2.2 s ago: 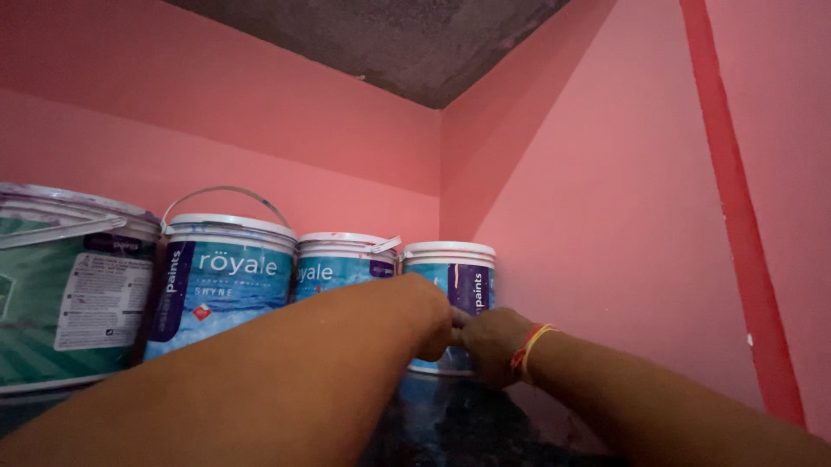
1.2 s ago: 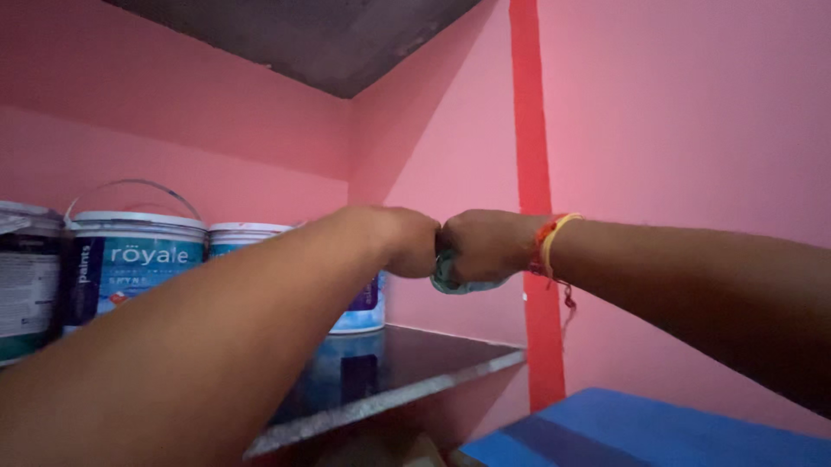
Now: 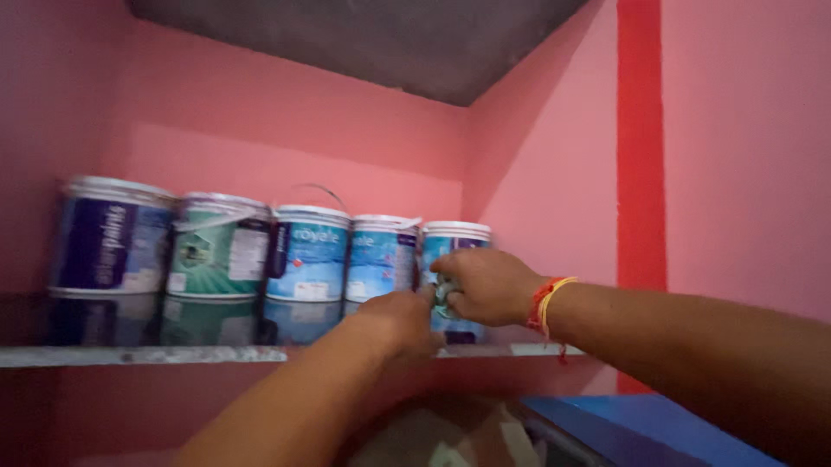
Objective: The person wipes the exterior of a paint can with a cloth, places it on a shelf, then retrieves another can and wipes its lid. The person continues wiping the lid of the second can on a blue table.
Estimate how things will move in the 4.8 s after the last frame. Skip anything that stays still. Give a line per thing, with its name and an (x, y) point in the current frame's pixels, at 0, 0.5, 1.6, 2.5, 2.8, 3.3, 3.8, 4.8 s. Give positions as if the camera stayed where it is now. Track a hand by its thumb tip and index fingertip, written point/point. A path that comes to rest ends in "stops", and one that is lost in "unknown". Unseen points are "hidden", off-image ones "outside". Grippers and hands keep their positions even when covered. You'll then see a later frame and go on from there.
mint green cloth: (444, 301) (471, 305) (594, 281) (733, 251) (711, 260) (525, 259) (441, 257) (428, 231)
blue Royale paint can with yellow-streaked white lid: hidden hidden hidden hidden (418, 219) (418, 219) (418, 219) (424, 237)
left hand: (437, 346)/(425, 298) (468, 342)/(450, 275) (542, 271)/(554, 244) (713, 281)/(710, 220) (685, 270)/(664, 214) (483, 252)/(486, 219) (383, 230)/(378, 208) (422, 229)/(411, 203)
right hand: (454, 299)/(436, 274) (487, 306)/(472, 275) (603, 286)/(605, 252) (746, 270)/(733, 216) (714, 272)/(707, 224) (535, 266)/(531, 233) (443, 252)/(449, 241) (427, 218)/(438, 200)

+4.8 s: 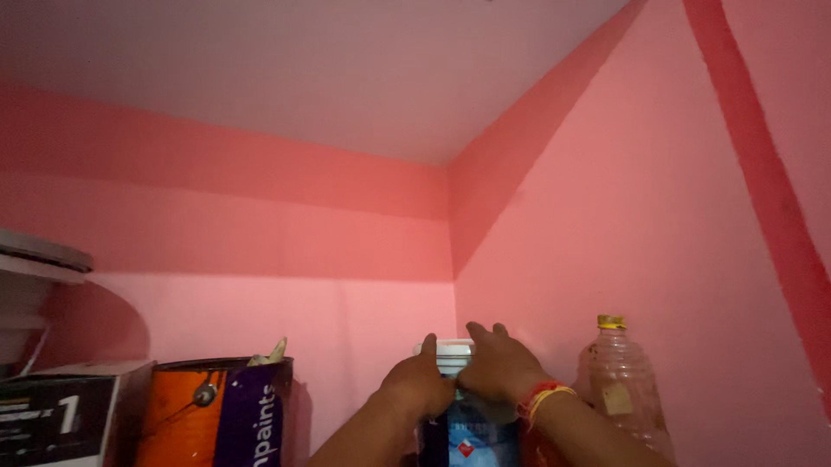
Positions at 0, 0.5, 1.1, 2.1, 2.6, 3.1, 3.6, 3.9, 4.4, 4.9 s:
mint green cloth: (467, 393) (454, 388) (434, 366) hidden hidden hidden hidden hidden hidden hidden
blue Royale paint can with yellow-streaked white lid: (465, 409) (467, 415) (429, 416) hidden hidden hidden hidden hidden hidden hidden
left hand: (452, 383)/(422, 332) (450, 374)/(428, 347) (423, 346)/(396, 315) unknown
right hand: (466, 372)/(473, 331) (465, 370)/(471, 362) (443, 343)/(453, 319) unknown

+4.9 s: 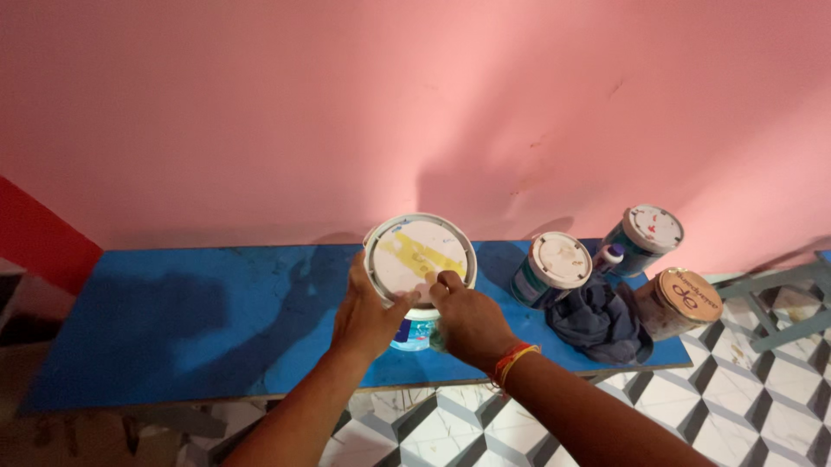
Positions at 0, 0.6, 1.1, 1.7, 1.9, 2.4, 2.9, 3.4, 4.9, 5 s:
mint green cloth: (439, 337) (452, 239) (401, 265) (425, 252) (439, 254) (427, 252) (422, 255) (432, 271) (432, 278) (437, 267)
blue Royale paint can with yellow-streaked white lid: (418, 276) (414, 287) (395, 277) (423, 263) (444, 260) (432, 259) (431, 261) (443, 261) stops
left hand: (415, 294)/(362, 249) (423, 312)/(387, 265) (412, 316)/(376, 251) (433, 314)/(399, 244) (459, 304)/(413, 239) (450, 308)/(404, 240) (447, 318)/(396, 235) (455, 326)/(404, 239) (452, 325)/(394, 240) (455, 324)/(392, 239)
right hand: (445, 316)/(439, 296) (457, 214)/(466, 220) (405, 281)/(405, 251) (425, 283)/(425, 245) (447, 280)/(444, 240) (436, 278)/(433, 239) (430, 289)/(415, 250) (446, 291)/(421, 262) (451, 295)/(432, 266) (459, 286)/(439, 257)

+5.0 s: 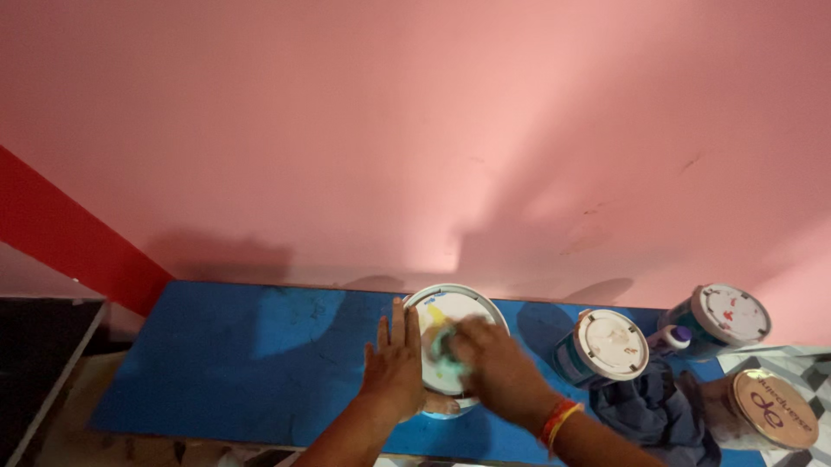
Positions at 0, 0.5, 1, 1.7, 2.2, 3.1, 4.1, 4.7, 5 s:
mint green cloth: (445, 350) (451, 337) (436, 363) (454, 346) (450, 355) (450, 342) (442, 367) (448, 338) (454, 323)
right hand: (465, 376)/(449, 340) (461, 367)/(454, 326) (452, 381)/(439, 347) (465, 384)/(448, 334) (437, 365)/(443, 316) (451, 358)/(444, 325) (446, 376)/(438, 346) (446, 351)/(443, 319) (447, 336)/(452, 308)

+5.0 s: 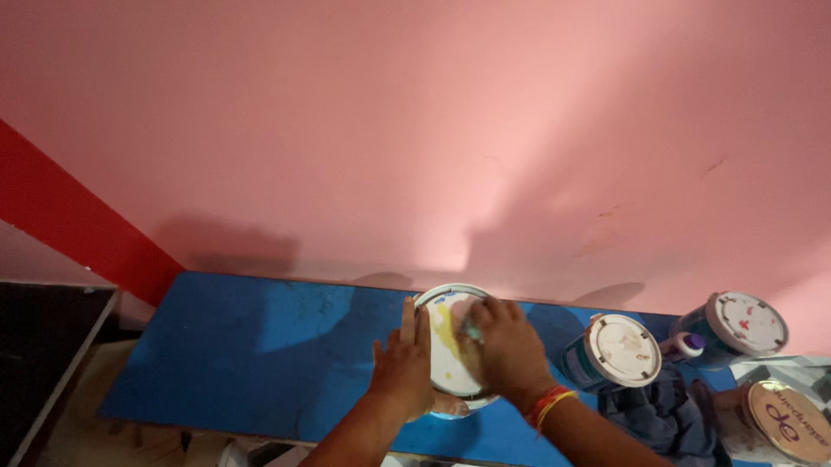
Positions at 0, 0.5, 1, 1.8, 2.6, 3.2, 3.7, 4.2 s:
mint green cloth: (470, 330) (453, 352) (453, 321) (411, 344) (422, 323) (409, 337) (453, 303) (447, 329)
left hand: (462, 421)/(416, 309) (460, 403)/(413, 308) (438, 377)/(390, 316) stops
right hand: (463, 342)/(469, 314) (451, 355)/(450, 325) (450, 334)/(450, 302) (427, 353)/(411, 312) (412, 329)/(414, 303) (413, 335)/(408, 313) (438, 312)/(445, 289) (450, 337)/(446, 311)

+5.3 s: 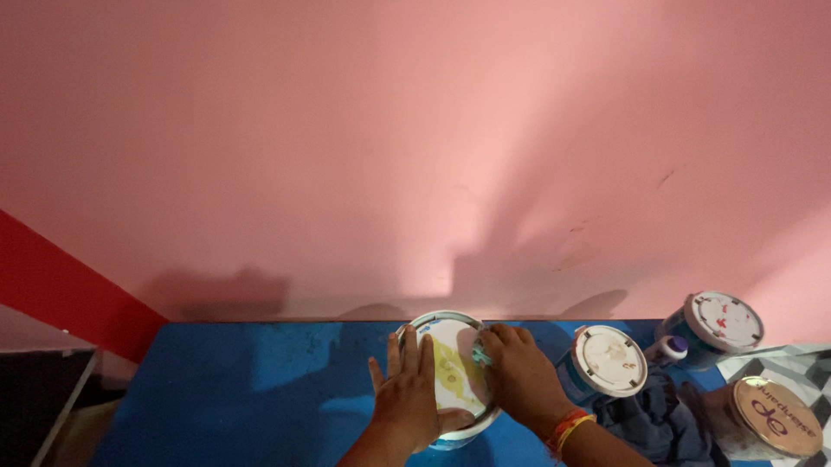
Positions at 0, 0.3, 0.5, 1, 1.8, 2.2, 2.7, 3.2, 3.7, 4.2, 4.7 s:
mint green cloth: (482, 353) (480, 357) (465, 383) (480, 368) (464, 384) (469, 373) (469, 380) (455, 394) (466, 375) (446, 400) (485, 383)
left hand: (469, 425)/(419, 339) (469, 423)/(417, 338) (471, 423)/(416, 339) (470, 424)/(417, 337) (469, 423)/(414, 339) (471, 418)/(414, 335) (452, 436)/(425, 332) (448, 442)/(430, 331) stops
right hand: (477, 379)/(469, 343) (482, 383)/(474, 348) (474, 401)/(459, 369) (489, 387)/(481, 361) (470, 399)/(461, 370) (480, 392)/(467, 360) (482, 398)/(470, 363) (472, 411)/(454, 383) (475, 394)/(459, 365) (458, 419)/(444, 386) (495, 401)/(482, 369)

